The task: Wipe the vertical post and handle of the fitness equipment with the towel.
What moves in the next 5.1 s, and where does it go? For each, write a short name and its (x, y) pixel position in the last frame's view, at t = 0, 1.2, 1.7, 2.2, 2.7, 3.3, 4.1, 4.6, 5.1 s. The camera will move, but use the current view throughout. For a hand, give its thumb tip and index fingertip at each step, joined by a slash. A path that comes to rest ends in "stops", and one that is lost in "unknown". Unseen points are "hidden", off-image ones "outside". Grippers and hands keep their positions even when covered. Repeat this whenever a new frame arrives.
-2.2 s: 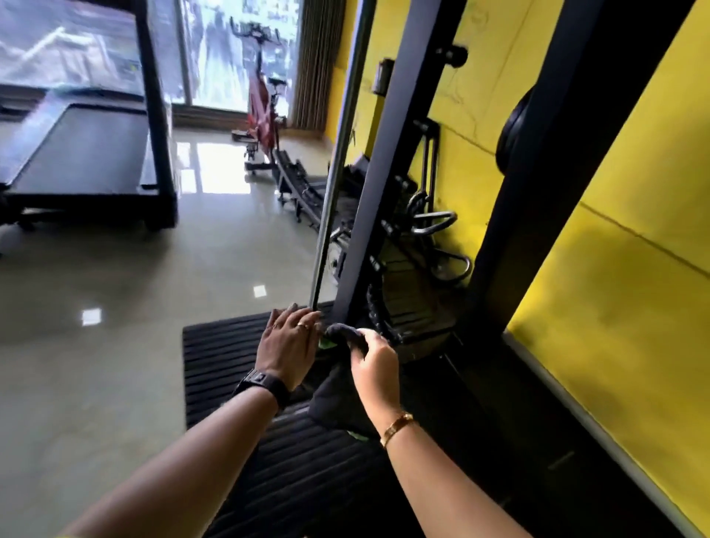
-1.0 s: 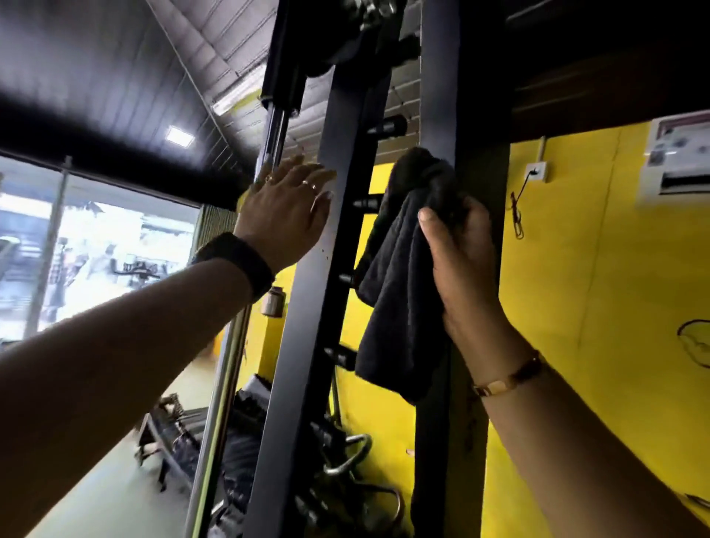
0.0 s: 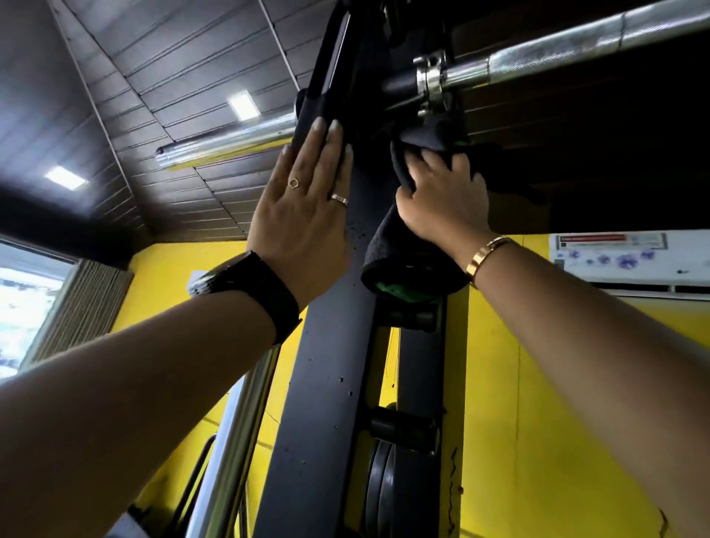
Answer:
dark grey towel: (408, 238) (447, 286) (403, 352) (399, 370) (422, 477) (388, 507) outside outside outside
left hand: (337, 207)/(340, 140) (332, 229)/(340, 157) (326, 261)/(335, 194) (322, 284)/(330, 218) (306, 358)/(311, 287) (299, 376)/(307, 310) (265, 473)/(282, 402) outside/(250, 511) outside
right hand: (406, 180)/(411, 145) (455, 230)/(454, 196) (389, 276)/(395, 254) (383, 279)/(400, 282) (438, 383)/(450, 348) (375, 423)/(379, 372) (337, 500)/(382, 435) outside outside

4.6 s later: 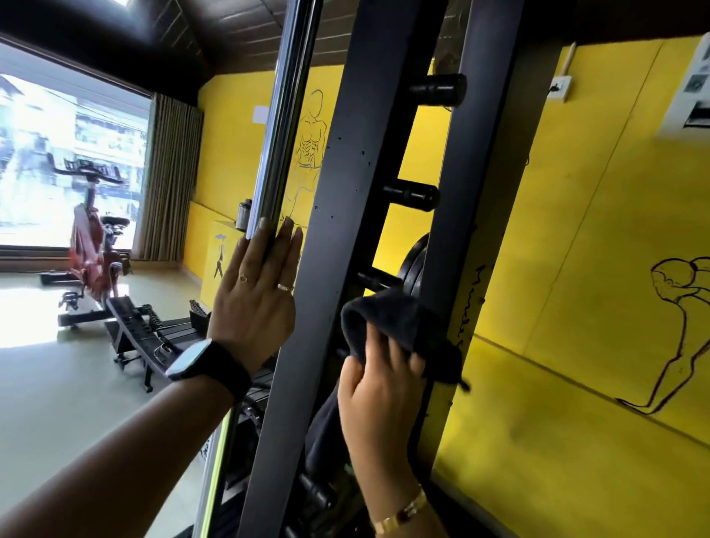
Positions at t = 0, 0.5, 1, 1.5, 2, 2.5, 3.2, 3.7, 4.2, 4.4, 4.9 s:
dark grey towel: (383, 333) (340, 413) (351, 433) (309, 472) (324, 460) (303, 522) outside outside outside outside outside
left hand: (280, 280)/(287, 224) (277, 303)/(285, 254) (272, 338)/(282, 294) (271, 379)/(282, 341) (265, 402)/(280, 365) (257, 433)/(280, 398) (252, 459)/(272, 416) (235, 509)/(265, 463) (231, 530)/(265, 478) outside/(253, 496) outside
right hand: (355, 350)/(364, 326) (334, 334)/(363, 317) (365, 412)/(390, 386) (313, 442)/(336, 409) (333, 461)/(339, 419) (301, 536)/(316, 484) outside/(352, 536) outside/(302, 534) outside outside outside

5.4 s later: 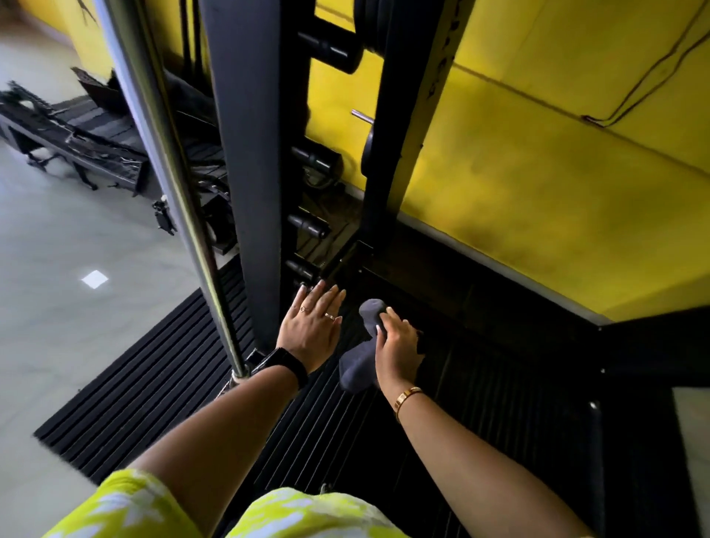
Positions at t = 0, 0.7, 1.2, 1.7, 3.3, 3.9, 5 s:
dark grey towel: (364, 346) (499, 398) (698, 482) outside hidden hidden hidden
left hand: (336, 318)/(334, 299) (498, 349)/(503, 322) (706, 434)/outside outside unknown
right hand: (379, 334)/(379, 315) (526, 386)/(533, 378) outside outside unknown

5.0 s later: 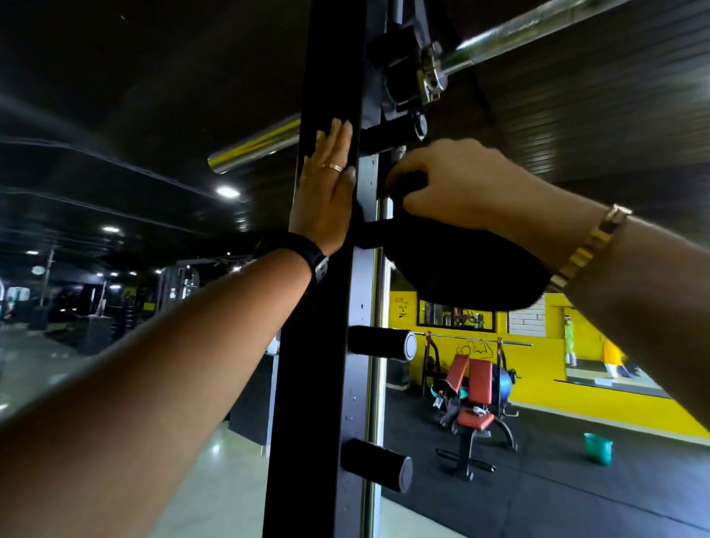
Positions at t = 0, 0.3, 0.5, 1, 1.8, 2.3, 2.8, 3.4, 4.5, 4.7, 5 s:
dark grey towel: (460, 257) (414, 234) (431, 251) (434, 311) (377, 350) (396, 410) (426, 424) outside outside outside outside
left hand: (349, 166)/(344, 127) (350, 168)/(344, 124) (349, 165)/(344, 124) (352, 190)/(343, 150) (346, 258)/(335, 212) (343, 274)/(336, 232) (341, 308)/(332, 265) (338, 327)/(329, 284) (332, 424)/(325, 374) stops
right hand: (403, 190)/(382, 169) (382, 168)/(389, 161) (388, 195)/(361, 183) (367, 232)/(377, 215) (347, 260)/(400, 244) (357, 348)/(370, 295) (449, 360)/(466, 317) (354, 499)/(363, 431) (370, 513)/(387, 497) outside/(360, 506) outside/(359, 504)

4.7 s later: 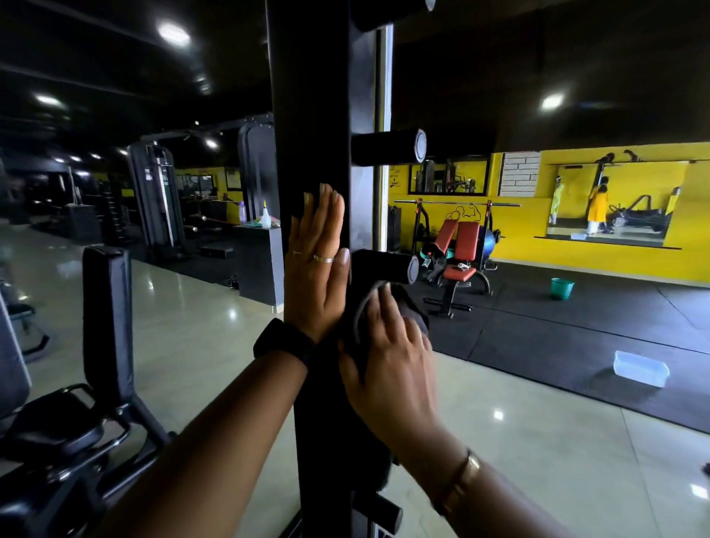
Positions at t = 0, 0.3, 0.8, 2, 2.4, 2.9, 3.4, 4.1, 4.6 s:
dark grey towel: (366, 372) (371, 398) (392, 415) (385, 489) (391, 462) outside outside outside outside
left hand: (341, 238)/(331, 194) (341, 239)/(329, 196) (343, 259)/(330, 214) (349, 328)/(329, 288) (349, 362)/(329, 325) (351, 400)/(338, 358) (353, 427)/(334, 389) (355, 470)/(338, 430) (353, 489)/(336, 449)
right hand: (344, 345)/(370, 305) (355, 351)/(369, 302) (346, 353)/(364, 314) (350, 432)/(370, 387) (388, 459)/(385, 417) (404, 516)/(424, 468) (352, 518)/(380, 456) outside outside/(370, 522)

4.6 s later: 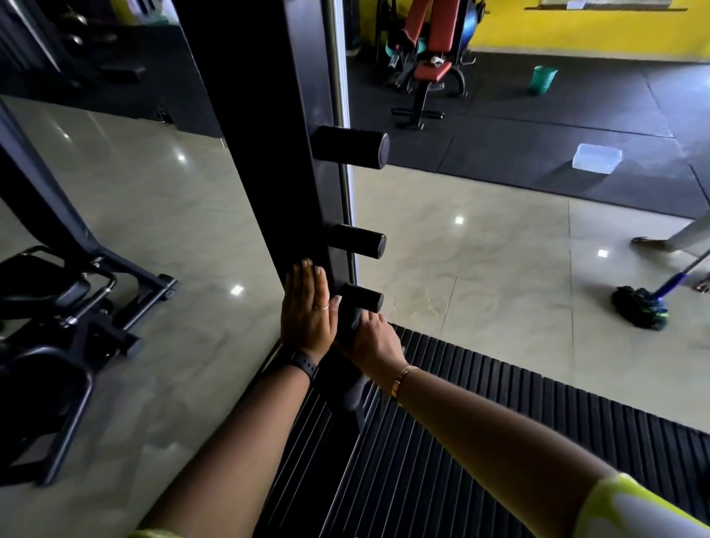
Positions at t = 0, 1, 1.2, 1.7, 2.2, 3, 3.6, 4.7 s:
dark grey towel: (348, 366) (401, 362) (371, 366) (360, 380) (363, 375) (377, 432) (504, 469) outside
left hand: (335, 287)/(312, 256) (340, 319)/(319, 296) (347, 331)/(325, 309) (361, 370)/(359, 337) (363, 372)/(368, 340) (365, 408)/(370, 378) (480, 446)/(486, 423) outside
right hand: (332, 334)/(353, 309) (390, 378)/(405, 358) (358, 378)/(367, 350) (355, 406)/(359, 368) (355, 406)/(362, 368) (367, 436)/(364, 420) (505, 497)/(506, 465) outside

